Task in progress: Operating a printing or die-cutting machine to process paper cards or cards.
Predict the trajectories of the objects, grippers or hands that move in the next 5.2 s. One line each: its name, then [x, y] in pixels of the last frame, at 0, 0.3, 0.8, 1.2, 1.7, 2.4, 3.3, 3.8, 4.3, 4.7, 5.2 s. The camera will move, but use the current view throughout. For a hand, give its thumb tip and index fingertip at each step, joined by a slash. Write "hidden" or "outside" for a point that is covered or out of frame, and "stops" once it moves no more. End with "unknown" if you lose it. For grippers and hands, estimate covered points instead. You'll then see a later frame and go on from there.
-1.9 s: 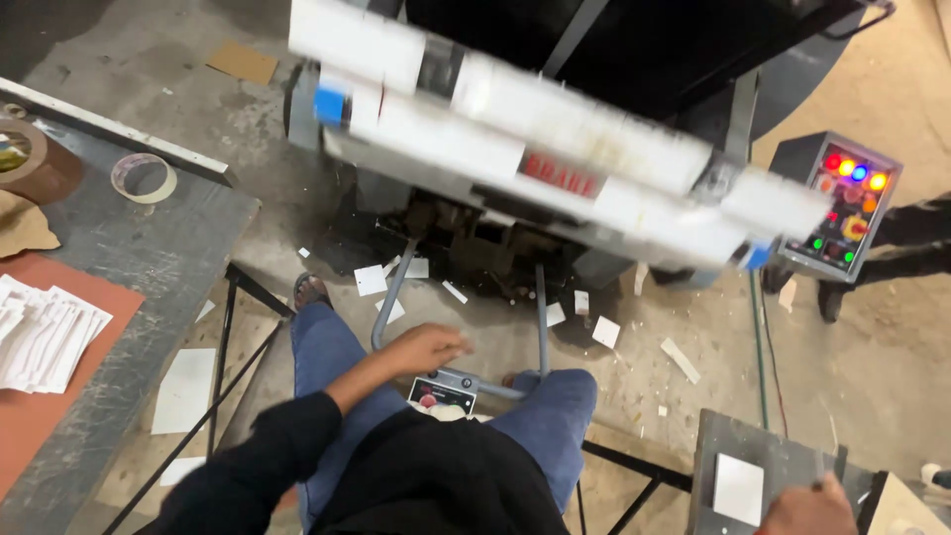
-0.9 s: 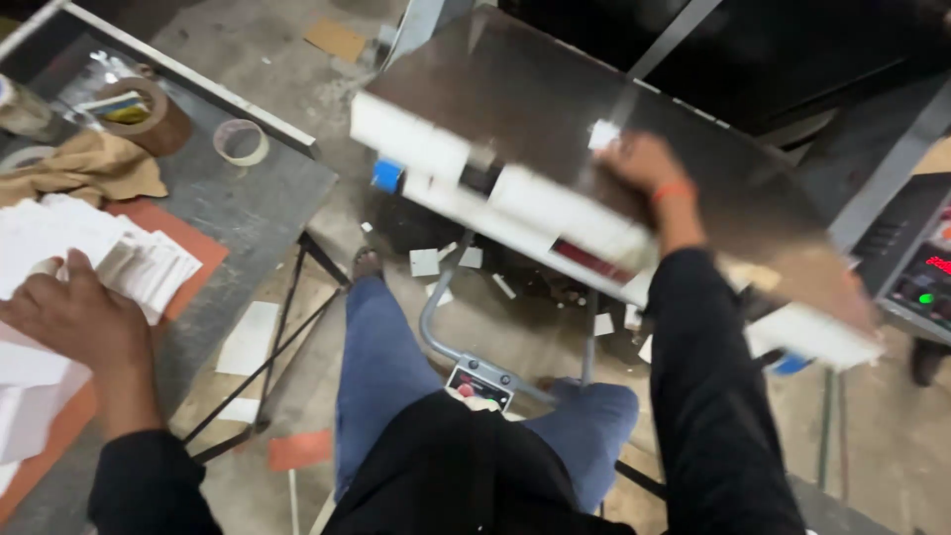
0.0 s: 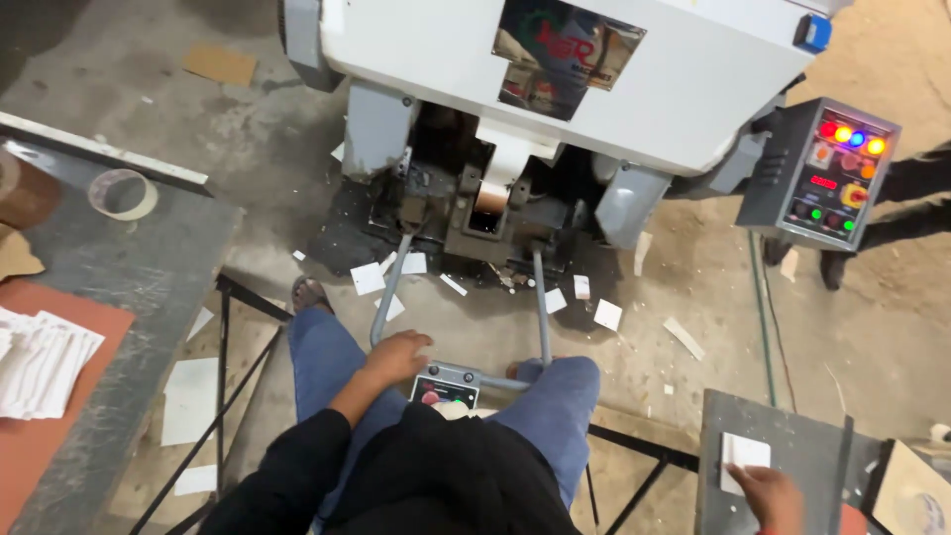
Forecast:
white paper card: hidden hidden [521, 129] [445, 301] outside hidden hidden hidden hidden hidden hidden
white paper card: [747, 459] [757, 461] [707, 265] [496, 218] [508, 104] hidden [531, 115] [409, 294] outside hidden hidden
white paper card: hidden hidden [741, 454] [741, 454] [741, 454] [743, 460] [748, 284] [500, 205] [509, 72] hidden hidden
left hand: [425, 364]/[428, 349] [425, 348]/[428, 341] [547, 234]/[547, 229] [432, 338]/[444, 304] outside [417, 363]/[418, 356] [541, 226]/[543, 222] [399, 325]/[415, 304] outside [286, 291]/[284, 283] [410, 348]/[410, 339]
right hand: [734, 464]/[746, 477] [736, 485]/[741, 490] [720, 308]/[721, 283] [505, 246]/[493, 226] [512, 131]/[522, 106] [728, 452]/[743, 462] [742, 308]/[741, 285] [510, 233]/[497, 213] [523, 77]/[532, 58] [725, 412]/[739, 424] [733, 454]/[730, 444]

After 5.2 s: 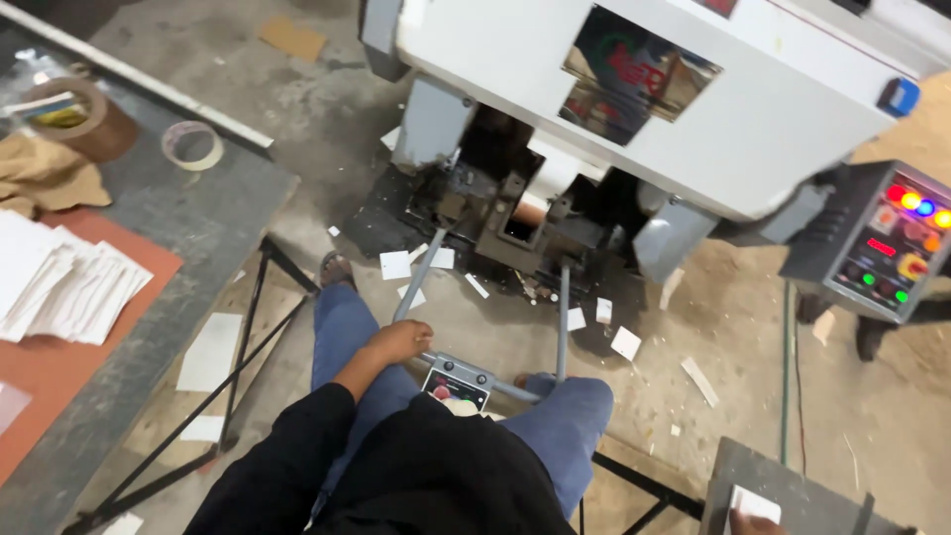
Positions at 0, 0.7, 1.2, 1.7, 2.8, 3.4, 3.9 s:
white paper card: hidden [579, 151] [549, 227] [426, 273] hidden hidden hidden
white paper card: [755, 507] [769, 489] [771, 482] [760, 479] [555, 182] [545, 186] hidden
left hand: [429, 343]/[429, 335] [467, 353]/[472, 344] [558, 275]/[556, 231] [411, 292]/[427, 277] [475, 379]/[486, 362] [482, 378]/[486, 357] [436, 325]/[439, 320]
right hand: [736, 514]/[734, 503] [726, 480]/[773, 507] [727, 489]/[750, 509] [758, 520]/[761, 507] [553, 233]/[542, 215] [536, 204]/[548, 181] unknown

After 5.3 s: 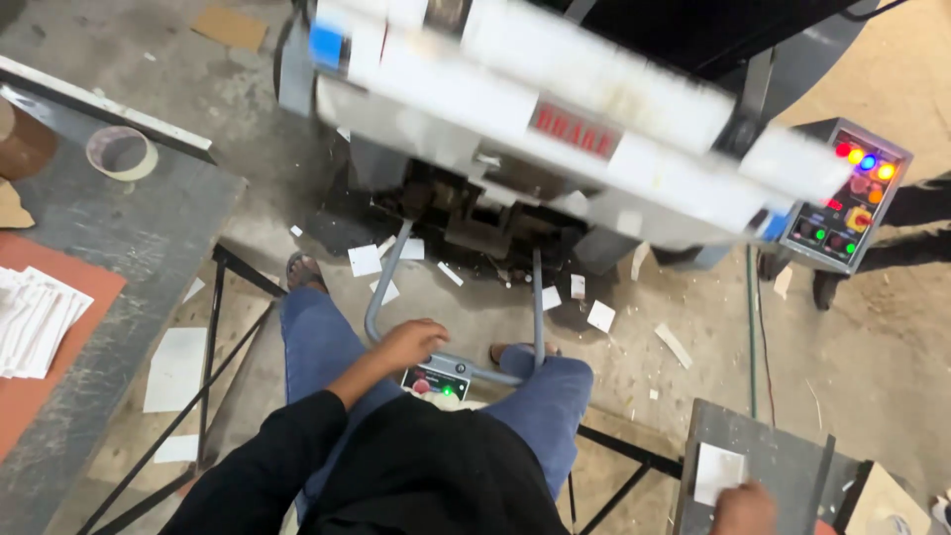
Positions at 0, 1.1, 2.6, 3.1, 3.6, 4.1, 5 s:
white paper card: [721, 473] [548, 70] [563, 78] [470, 271] outside outside hidden
white paper card: hidden [731, 465] [826, 408] [505, 222] [519, 121] hidden hidden
white paper card: hidden hidden [725, 480] [725, 480] hidden hidden [793, 456]
left hand: [443, 342]/[448, 337] outside [516, 289]/[529, 277] [461, 345]/[476, 291] outside [294, 284]/[296, 269] [432, 330]/[440, 326]
right hand: [734, 488]/[737, 482] [536, 90]/[552, 81] [812, 421]/[812, 398] [517, 250]/[508, 226] [548, 127]/[560, 109] unknown

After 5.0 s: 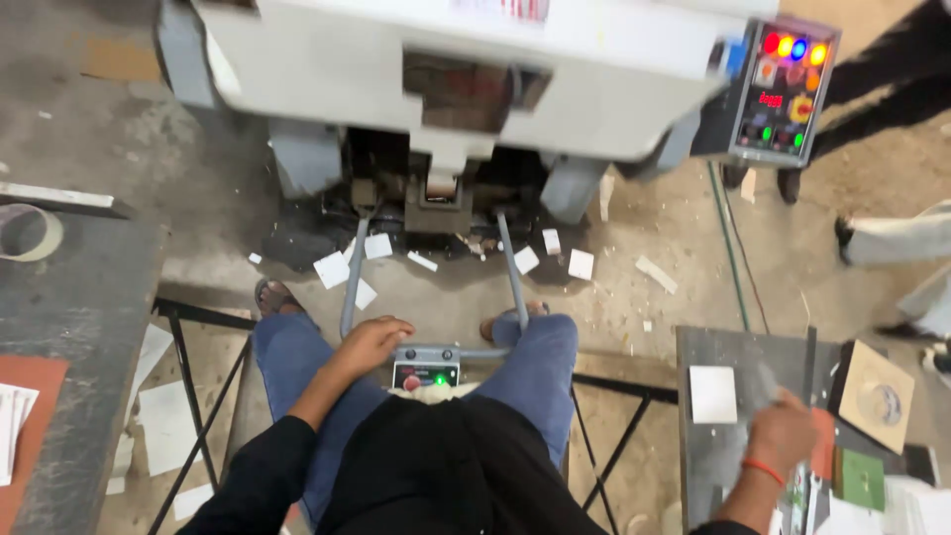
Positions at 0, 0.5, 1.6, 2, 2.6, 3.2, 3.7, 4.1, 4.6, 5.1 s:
white paper card: [761, 379] [480, 203] hidden hidden hidden [428, 245] outside hidden hidden hidden
white paper card: [713, 394] [713, 394] [713, 394] [712, 410] [767, 389] [443, 207] [431, 82] hidden hidden hidden
white paper card: hidden hidden hidden hidden [719, 410] [719, 410] [719, 410] [719, 410] [714, 402] [718, 390]
left hand: [400, 331]/[409, 326] [475, 266]/[463, 210] [86, 361]/[77, 340] [385, 343]/[390, 326] [382, 309]/[387, 302] [440, 321]/[438, 265] outside [16, 394]/[7, 384] [402, 354]/[405, 347] [393, 326]/[399, 317]
right hand: [775, 407]/[777, 393] [502, 223]/[490, 199] [691, 345]/[693, 334] [692, 411]/[710, 417] [769, 403]/[765, 402] [470, 232]/[458, 212] [441, 103]/[455, 89] [617, 270]/[616, 258] [700, 402]/[712, 410] [724, 404]/[725, 403]

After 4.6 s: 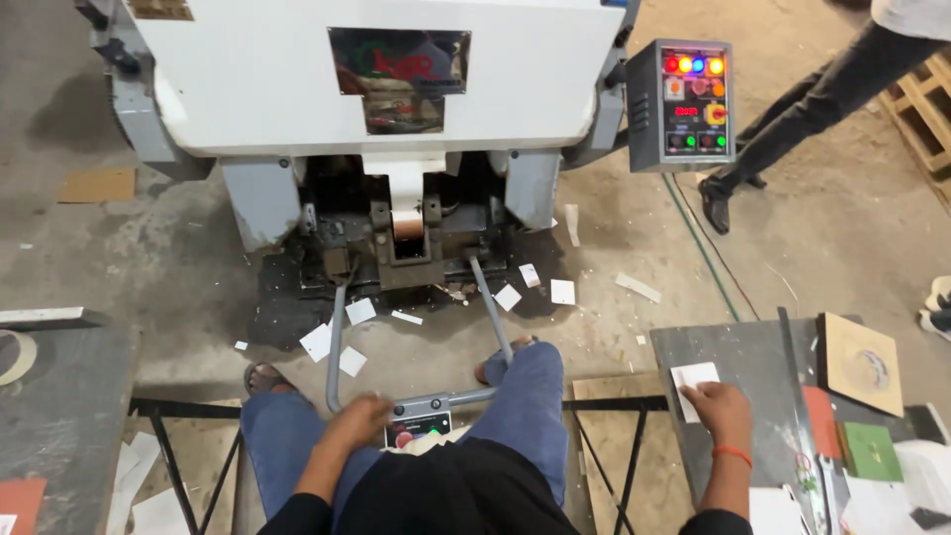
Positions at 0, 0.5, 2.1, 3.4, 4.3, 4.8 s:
white paper card: [694, 385] [695, 373] hidden [385, 189] outside hidden
white paper card: hidden hidden [700, 391] [537, 218] [332, 102] hidden
white paper card: hidden hidden hidden [668, 391] [668, 391] [687, 366]
left hand: [387, 409]/[389, 402] [369, 384]/[374, 374] outside [433, 251]/[430, 230] outside [172, 377]/[168, 360]
right hand: [685, 388]/[698, 393] [707, 384]/[707, 384] [589, 315]/[584, 300] [566, 252]/[561, 227] [341, 120]/[343, 92] [671, 366]/[695, 377]

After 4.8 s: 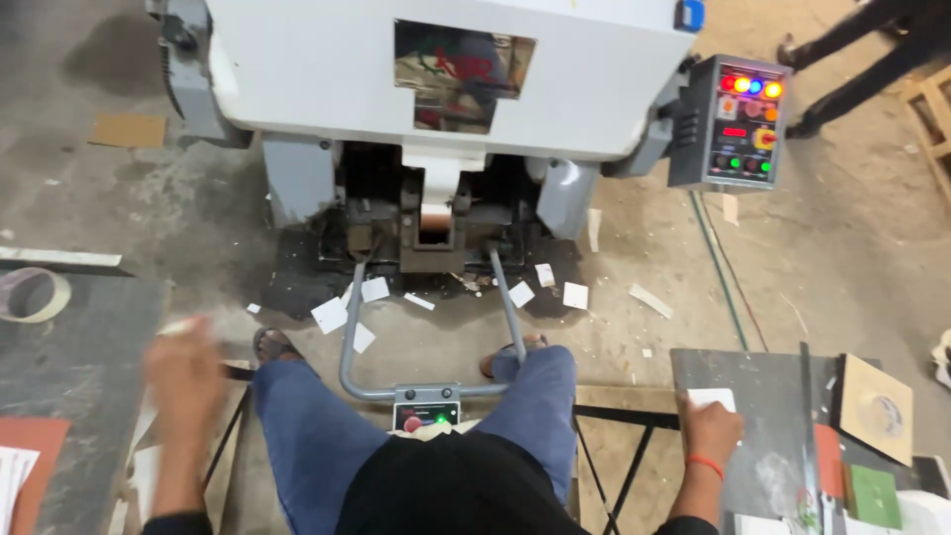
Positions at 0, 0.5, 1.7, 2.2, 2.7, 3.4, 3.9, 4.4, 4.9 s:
white paper card: hidden hidden [219, 346] outside hidden hidden hidden hidden hidden
white paper card: [710, 404] [719, 416] [417, 205] hidden hidden hidden [429, 229] outside hidden
white paper card: hidden hidden [710, 422] [710, 422] [716, 409] [747, 379] [467, 236] [412, 158] hidden
left hand: [212, 350]/[208, 332] [401, 381]/[401, 373] [224, 385]/[228, 363] outside [395, 391]/[400, 378] [398, 344]/[403, 337] [467, 300]/[452, 250] [10, 459]/[3, 445] outside
right hand: [688, 399]/[710, 412] [715, 417]/[718, 426] [446, 221]/[429, 205] [438, 125]/[438, 108] [689, 412]/[710, 421] [738, 402]/[738, 392] [489, 256]/[479, 232] [432, 174]/[435, 170] [468, 194]/[464, 185]

